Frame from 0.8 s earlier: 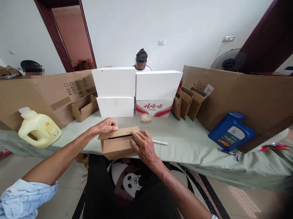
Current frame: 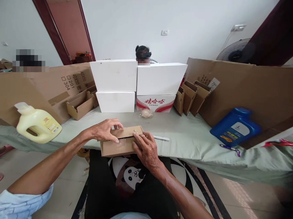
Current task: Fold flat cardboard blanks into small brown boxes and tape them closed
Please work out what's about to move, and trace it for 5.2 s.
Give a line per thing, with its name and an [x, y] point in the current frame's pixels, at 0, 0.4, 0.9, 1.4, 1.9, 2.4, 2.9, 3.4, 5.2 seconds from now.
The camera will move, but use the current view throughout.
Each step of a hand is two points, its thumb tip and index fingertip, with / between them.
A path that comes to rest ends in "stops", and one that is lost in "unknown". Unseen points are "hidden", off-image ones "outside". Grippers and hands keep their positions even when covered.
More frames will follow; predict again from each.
small brown cardboard box: [121, 141] [122, 142] [122, 142] [125, 141] [124, 141] [123, 140] [124, 139] [124, 139] [132, 141]
left hand: [118, 140]/[121, 132] [122, 136]/[121, 140] [121, 133]/[118, 137] [119, 143]/[122, 139] [116, 147]/[120, 139] [119, 138]/[122, 142] [119, 133]/[117, 138] [120, 134]/[119, 141] [148, 114]/[148, 114]
right hand: [135, 141]/[131, 134] [135, 140]/[132, 132] [135, 141]/[131, 133] [136, 141]/[132, 132] [136, 142]/[133, 137] [134, 137]/[131, 135] [134, 134]/[131, 132] [133, 131]/[129, 123] [134, 148]/[130, 149]

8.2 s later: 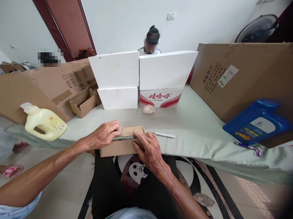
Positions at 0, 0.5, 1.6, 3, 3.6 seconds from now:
small brown cardboard box: [122, 142] [120, 143] [122, 149] stops
left hand: [119, 130]/[115, 136] [119, 108]/[113, 112] [119, 125]/[115, 130] [125, 137]/[123, 141] [132, 133]/[128, 136]
right hand: [136, 141]/[133, 133] [136, 141]/[133, 135] [139, 148]/[136, 141] [139, 152]/[137, 145] [139, 151]/[136, 145]

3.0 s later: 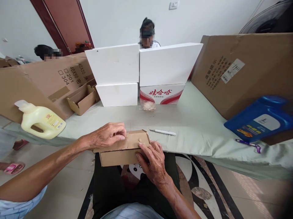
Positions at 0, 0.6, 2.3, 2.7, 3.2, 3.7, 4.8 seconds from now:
small brown cardboard box: [122, 150] [122, 149] [145, 145] [126, 143] [123, 135] [118, 137] [125, 132]
left hand: [125, 136]/[123, 140] [132, 132]/[128, 135] unknown
right hand: [140, 151]/[137, 144] [139, 150]/[137, 144] [140, 157]/[136, 154] [138, 141]/[134, 134] [137, 129]/[133, 116] [134, 144]/[136, 147] [142, 134]/[148, 120]

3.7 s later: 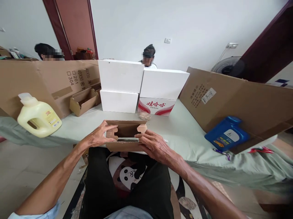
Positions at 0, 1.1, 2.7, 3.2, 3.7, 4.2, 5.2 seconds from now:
small brown cardboard box: [125, 136] [129, 133] [179, 107] stops
small brown cardboard box: [83, 102] [83, 102] [82, 116] [97, 126] [113, 136] [120, 130] [122, 135]
left hand: [116, 138]/[117, 125] [115, 133]/[102, 121] [84, 122]/[81, 120] unknown
right hand: [139, 144]/[139, 147] [143, 137]/[148, 125] [182, 115]/[184, 115] [162, 125]/[160, 127] [130, 128]/[129, 132] [138, 138]/[137, 128] [140, 142]/[141, 134]

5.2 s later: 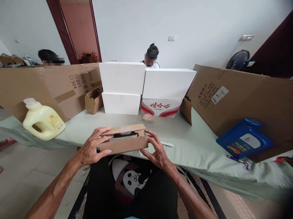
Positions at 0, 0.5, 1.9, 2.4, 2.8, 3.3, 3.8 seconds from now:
small brown cardboard box: [123, 139] [123, 150] [120, 149] [121, 143] [123, 139] [122, 140] [126, 137]
left hand: [109, 147]/[113, 137] [108, 162]/[114, 147] [104, 157]/[112, 144] [104, 153]/[110, 138] [107, 146]/[113, 132] [104, 152]/[113, 133] [107, 141]/[104, 127]
right hand: [141, 148]/[142, 140] [141, 154]/[141, 143] [153, 114]/[151, 116] [146, 121]/[146, 118] [147, 117]/[144, 120] [128, 148]/[134, 138] [144, 137]/[142, 125]

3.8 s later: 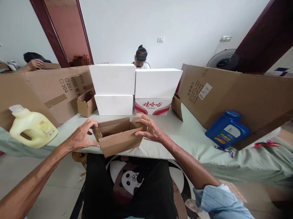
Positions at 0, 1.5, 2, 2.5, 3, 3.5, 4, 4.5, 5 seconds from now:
small brown cardboard box: [119, 136] [198, 105] [189, 106] [183, 106] stops
small brown cardboard box: [87, 104] [87, 104] [87, 104] [86, 102] [87, 105] [95, 126] [120, 140] [122, 140] [126, 155]
right hand: [136, 135]/[134, 124] [198, 112]/[199, 115] unknown

